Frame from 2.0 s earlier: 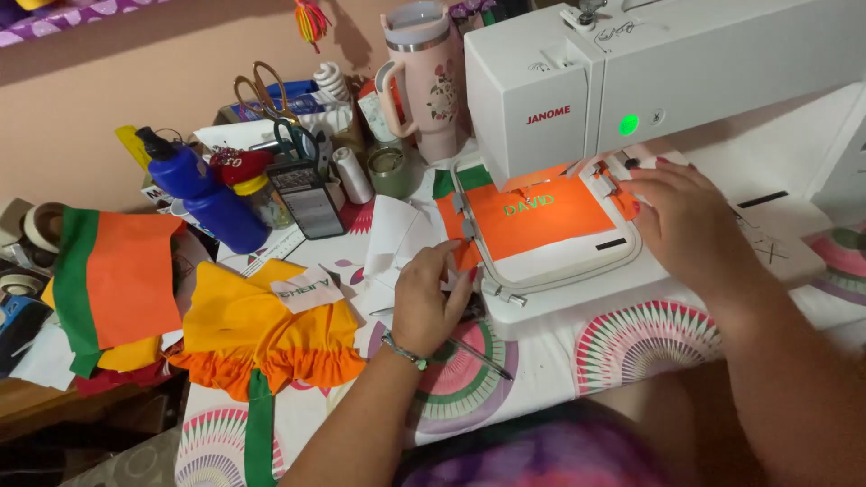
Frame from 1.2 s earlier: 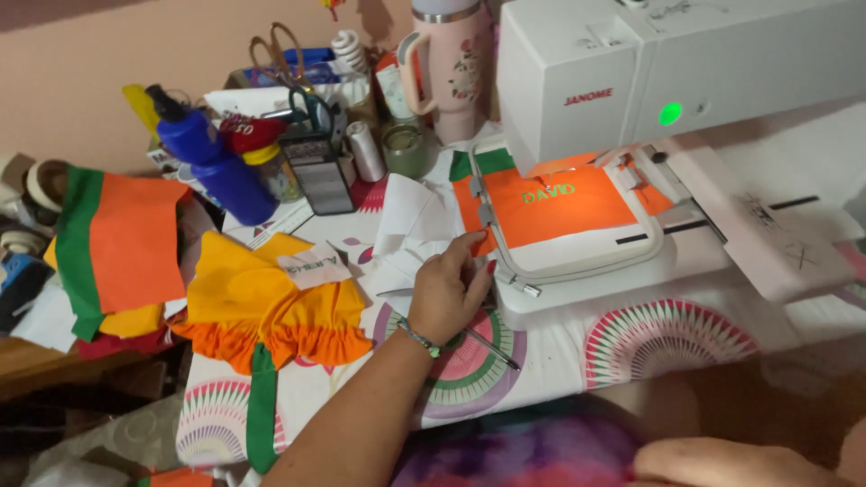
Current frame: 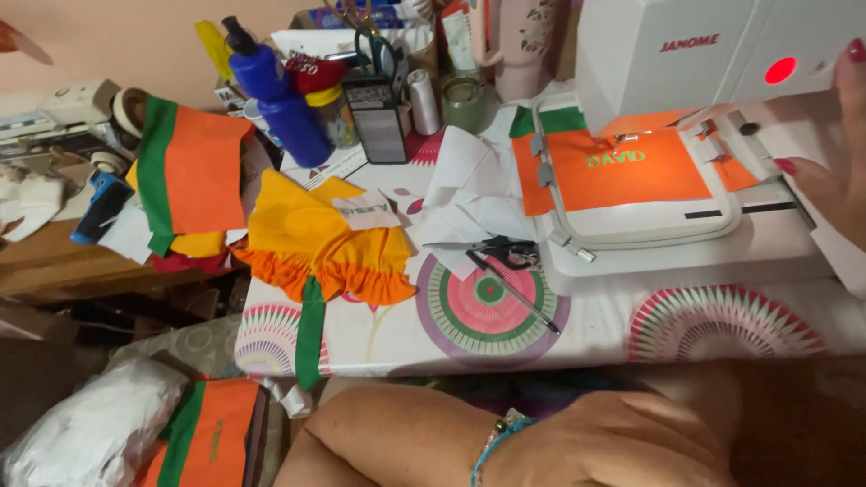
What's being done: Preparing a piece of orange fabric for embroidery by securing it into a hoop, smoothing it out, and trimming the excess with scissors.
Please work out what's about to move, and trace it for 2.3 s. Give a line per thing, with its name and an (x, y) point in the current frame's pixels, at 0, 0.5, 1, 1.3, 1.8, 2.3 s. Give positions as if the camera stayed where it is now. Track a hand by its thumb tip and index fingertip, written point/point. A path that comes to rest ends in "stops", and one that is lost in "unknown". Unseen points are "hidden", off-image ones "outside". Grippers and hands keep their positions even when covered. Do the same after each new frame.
black-handled scissors: (501, 249) (501, 249) (466, 251) (468, 252) (383, 299) hidden
pen with black cap: (514, 291) (514, 291) (514, 291) (514, 291) (510, 301) (506, 311)

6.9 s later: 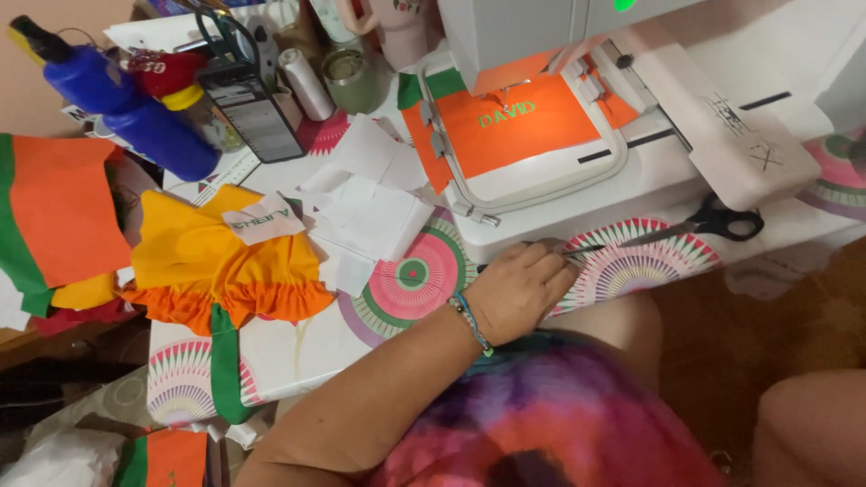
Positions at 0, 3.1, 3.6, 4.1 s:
orange and green fabric embroidered DAVID: (509, 122) (502, 108) (461, 132) (474, 127)
outer embroidery hoop with bracket: (518, 134) (514, 113) (473, 138) (486, 138)
inner embroidery hoop frame: (516, 131) (511, 111) (470, 137) (483, 135)

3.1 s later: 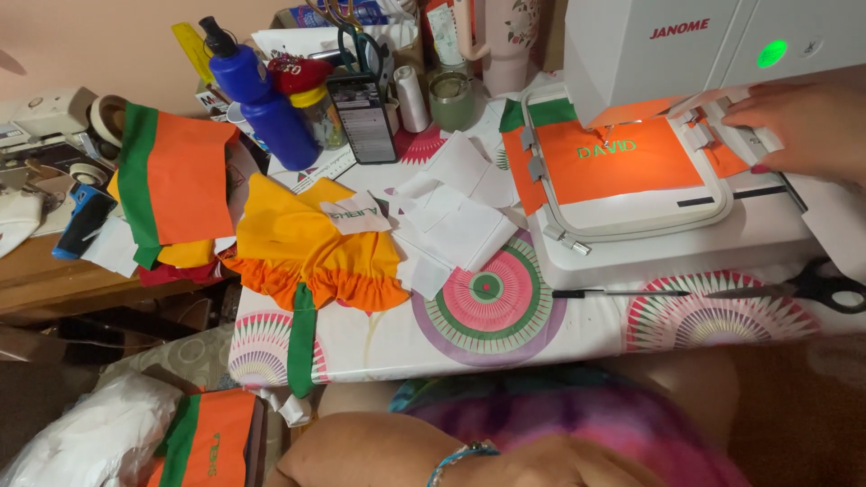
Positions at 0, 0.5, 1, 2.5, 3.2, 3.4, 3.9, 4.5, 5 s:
orange and green fabric embroidered DAVID: (608, 154) (575, 174) (583, 170) (534, 244) (506, 281) (456, 268) (307, 228) (344, 226) (370, 259)
outer embroidery hoop with bracket: (620, 161) (586, 182) (595, 183) (542, 261) (520, 295) (469, 283) (318, 248) (350, 239) (382, 271)
inner embroidery hoop frame: (617, 158) (584, 181) (592, 179) (539, 258) (518, 293) (467, 281) (316, 245) (347, 236) (379, 269)
yellow ruffled garment with green strap: (315, 248) (315, 248) (315, 248) (315, 248) (315, 248) (310, 252) (281, 261) (285, 261) (166, 390)
right hand: (758, 166)/(728, 118) (720, 201)/(698, 163) (702, 67)/(713, 63) unknown

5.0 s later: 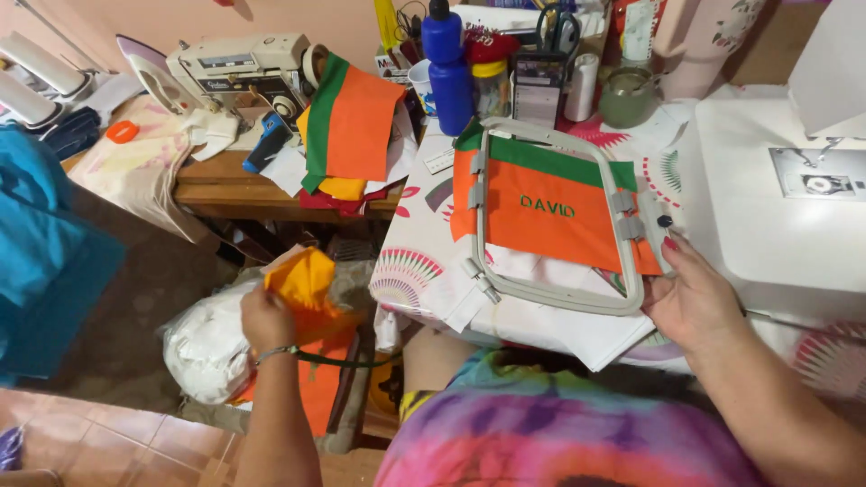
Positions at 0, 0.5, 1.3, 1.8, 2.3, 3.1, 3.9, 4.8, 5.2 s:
orange and green fabric embroidered DAVID: (548, 204) (557, 208) (567, 208) (598, 223) (595, 216) (587, 193) (532, 243) (537, 255) (537, 255)
outer embroidery hoop with bracket: (558, 218) (568, 220) (580, 220) (614, 241) (611, 234) (603, 209) (540, 255) (534, 265) (534, 265)
inner embroidery hoop frame: (555, 215) (566, 217) (578, 218) (613, 239) (610, 231) (602, 205) (539, 252) stops
yellow ruffled garment with green strap: (306, 291) (281, 345) (299, 344) stops
white stabilizer sheets: (589, 325) (589, 325) (589, 325) (589, 325) (589, 325) (581, 339) (362, 291) stops
small white stabilizer scrap: (457, 300) (457, 300) (442, 288) (282, 200) (293, 160) (292, 175) stops
gray hoop clip: (478, 162) (478, 162) (478, 162) (478, 162) (478, 162) (478, 162) (478, 162) (462, 226) hidden
gray hoop clip: (476, 196) (476, 196) (476, 196) (476, 196) (476, 196) (476, 196) (476, 196) (476, 196) (468, 251)
gray hoop clip: (622, 202) (622, 202) (622, 202) (622, 202) (622, 202) (622, 202) (622, 202) (598, 237) hidden
left hand: (271, 293)/(268, 280) (319, 311)/(311, 301) (430, 320)/(438, 294) (281, 207)/(274, 203) (297, 174)/(292, 161) (507, 269)/(522, 235) (476, 235)/(452, 220) (449, 215)/(449, 217) (471, 236)/(454, 243)
right hand: (663, 250)/(659, 228) (670, 259)/(677, 257) (677, 264)/(664, 255) (691, 304)/(706, 268) unknown

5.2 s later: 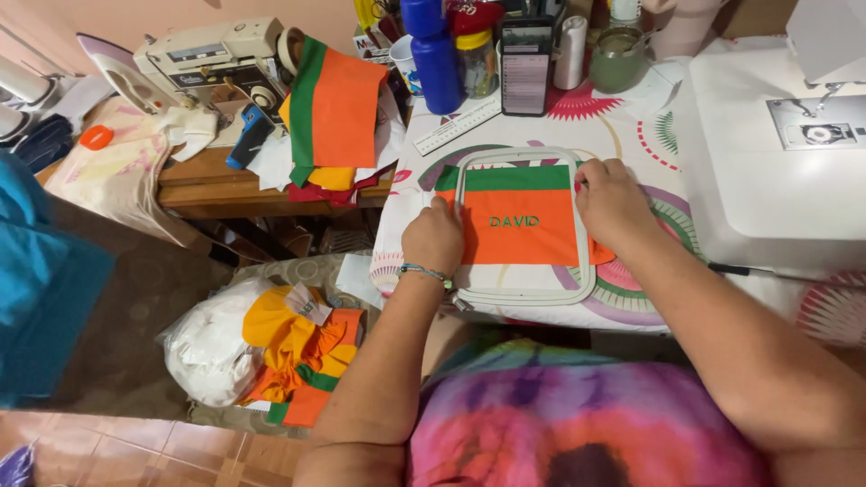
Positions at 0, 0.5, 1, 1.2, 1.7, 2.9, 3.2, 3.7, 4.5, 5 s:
inner embroidery hoop frame: (518, 225) (518, 225) (518, 225) (518, 225) (518, 225) (510, 235) (513, 237) (531, 226) (801, 237) (758, 199)
gray hoop clip: (455, 223) hidden hidden hidden hidden (620, 148) stops
gray hoop clip: hidden (587, 218) hidden hidden hidden (637, 200) stops
left hand: (459, 210)/(442, 219) (452, 216)/(435, 223) (463, 230)/(444, 230) (477, 196)/(466, 194) (614, 145)/(611, 128) (433, 217)/(445, 193) (433, 217)/(445, 193) (417, 190)/(419, 166) outside (491, 336)/(528, 327)
right hand: (582, 190)/(585, 181) (579, 218)/(590, 200) (564, 222)/(580, 206) (569, 227)/(566, 218) (633, 168)/(638, 164) (490, 310)/(522, 301) (492, 312)/(523, 301) (542, 334)/(586, 308) (805, 351)/(820, 328) unknown

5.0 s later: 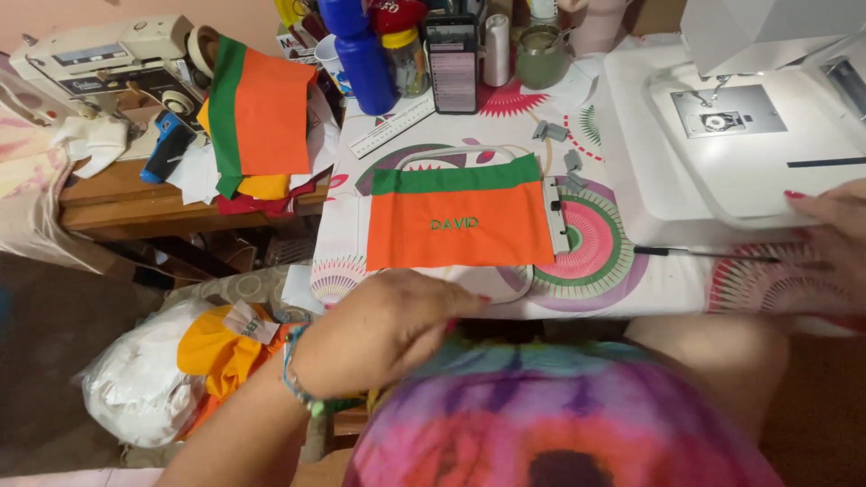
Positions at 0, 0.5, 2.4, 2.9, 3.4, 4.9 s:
orange and green fabric embroidered DAVID: (457, 218) (458, 215) (494, 218) (466, 227) (425, 200) (434, 213)
inner embroidery hoop frame: (687, 154) (661, 123) stops
black-handled scissors: (812, 265) hidden hidden (473, 199) (442, 155) (453, 279)
left hand: (443, 320)/(480, 307) (374, 197)/(355, 191) (438, 236)/(416, 205) (438, 236)/(414, 226) (408, 259)/(405, 239) (405, 253)/(424, 232)

